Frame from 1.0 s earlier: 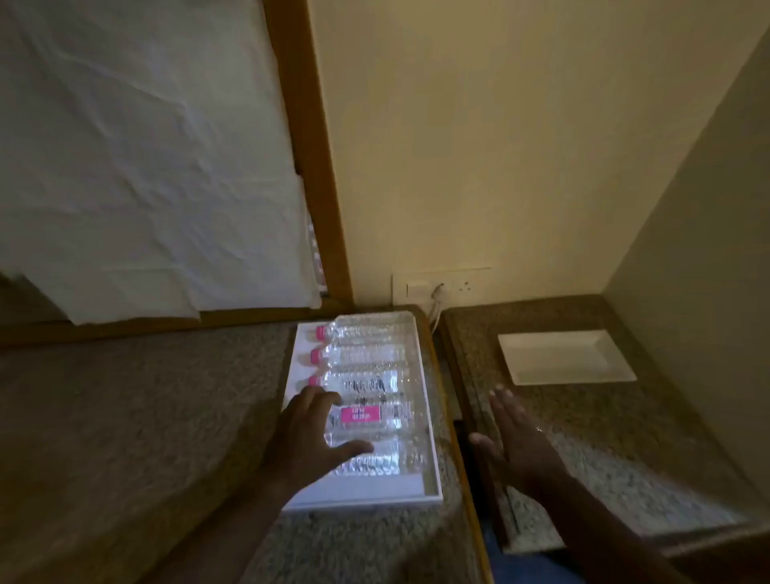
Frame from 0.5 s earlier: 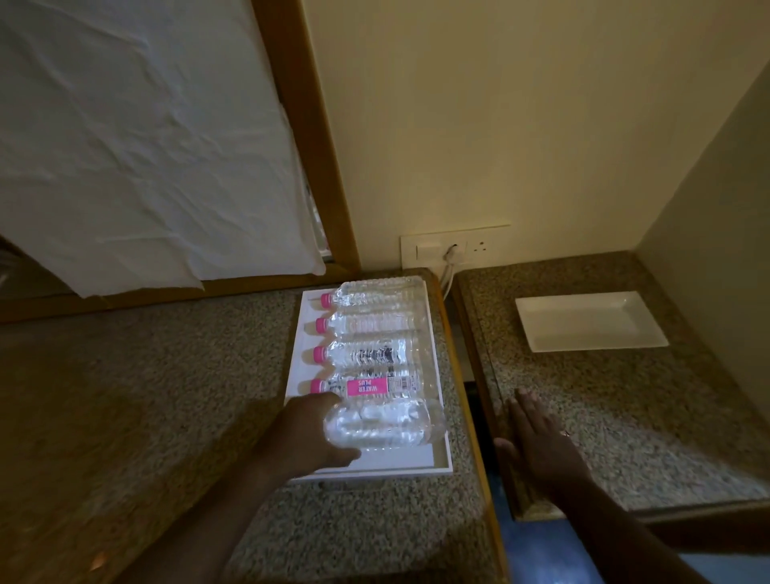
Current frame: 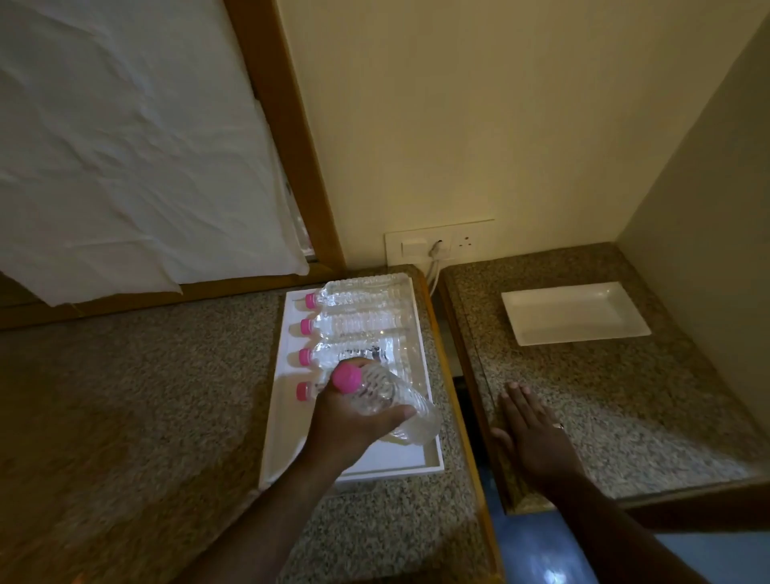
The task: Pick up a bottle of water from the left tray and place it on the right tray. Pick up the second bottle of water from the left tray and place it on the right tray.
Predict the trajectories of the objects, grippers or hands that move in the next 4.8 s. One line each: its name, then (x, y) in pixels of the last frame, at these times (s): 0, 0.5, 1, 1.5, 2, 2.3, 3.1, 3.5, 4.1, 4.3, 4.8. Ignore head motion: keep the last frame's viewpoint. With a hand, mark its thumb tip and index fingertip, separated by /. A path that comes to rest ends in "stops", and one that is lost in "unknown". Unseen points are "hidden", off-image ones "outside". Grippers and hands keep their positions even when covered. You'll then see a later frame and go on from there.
clear water bottle with pink cap: (387, 403) (486, 308) (635, 277) stops
clear water bottle with pink cap: (351, 388) (351, 388) (351, 388) (351, 388) (351, 388) (351, 388) (398, 357) (429, 290) (606, 269) (602, 276) (603, 280)
left hand: (410, 415)/(380, 374) (520, 304)/(483, 276) (671, 290)/(646, 251) (674, 292)/(618, 242) (399, 416)/(368, 361) (344, 415)/(327, 365) (421, 363)/(395, 316) (456, 285)/(429, 258) (636, 274)/(616, 241) (636, 281)/(615, 252) (618, 299)/(581, 248)
right hand: (495, 424)/(504, 399) (544, 414)/(558, 392) (586, 410)/(597, 379) (587, 410)/(599, 377) (500, 410)/(507, 391) (489, 411)/(499, 388) (490, 408)/(500, 388) (520, 403)/(530, 379) (569, 400)/(583, 369) stops

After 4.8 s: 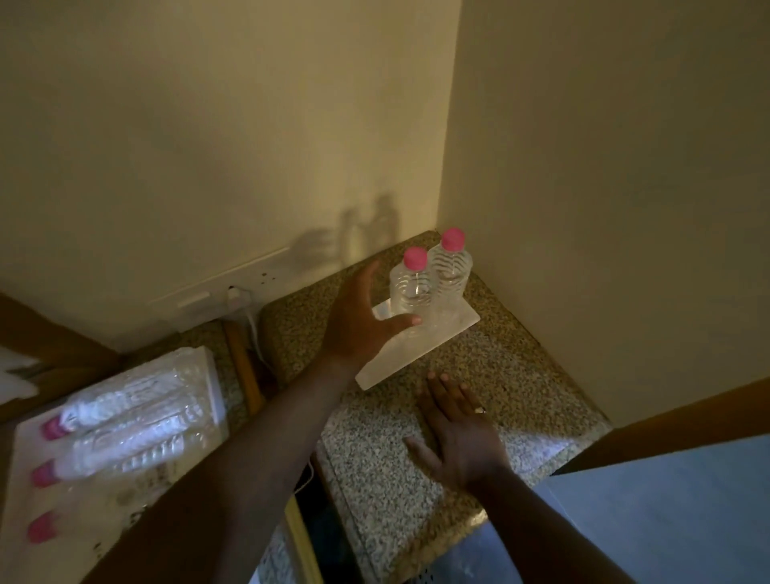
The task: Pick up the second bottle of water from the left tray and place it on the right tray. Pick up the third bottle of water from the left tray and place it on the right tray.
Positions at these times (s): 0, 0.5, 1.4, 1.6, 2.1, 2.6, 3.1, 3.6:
clear water bottle with pink cap: (108, 497) (108, 497) (116, 477) (92, 483) (102, 459) (333, 316) (376, 306) (376, 320)
left hand: (420, 319)/(376, 265) (224, 486)/(189, 439) (93, 512)/(62, 447) (103, 465)/(41, 438) (133, 420)/(81, 408) (367, 308)/(329, 273) (406, 307)/(374, 274) (397, 342)/(355, 289)
right hand: (409, 436)/(422, 386) (357, 485)/(362, 440) (325, 509)/(340, 461) (333, 510)/(336, 461) (333, 507)/(333, 461) (409, 457)/(407, 412) stops

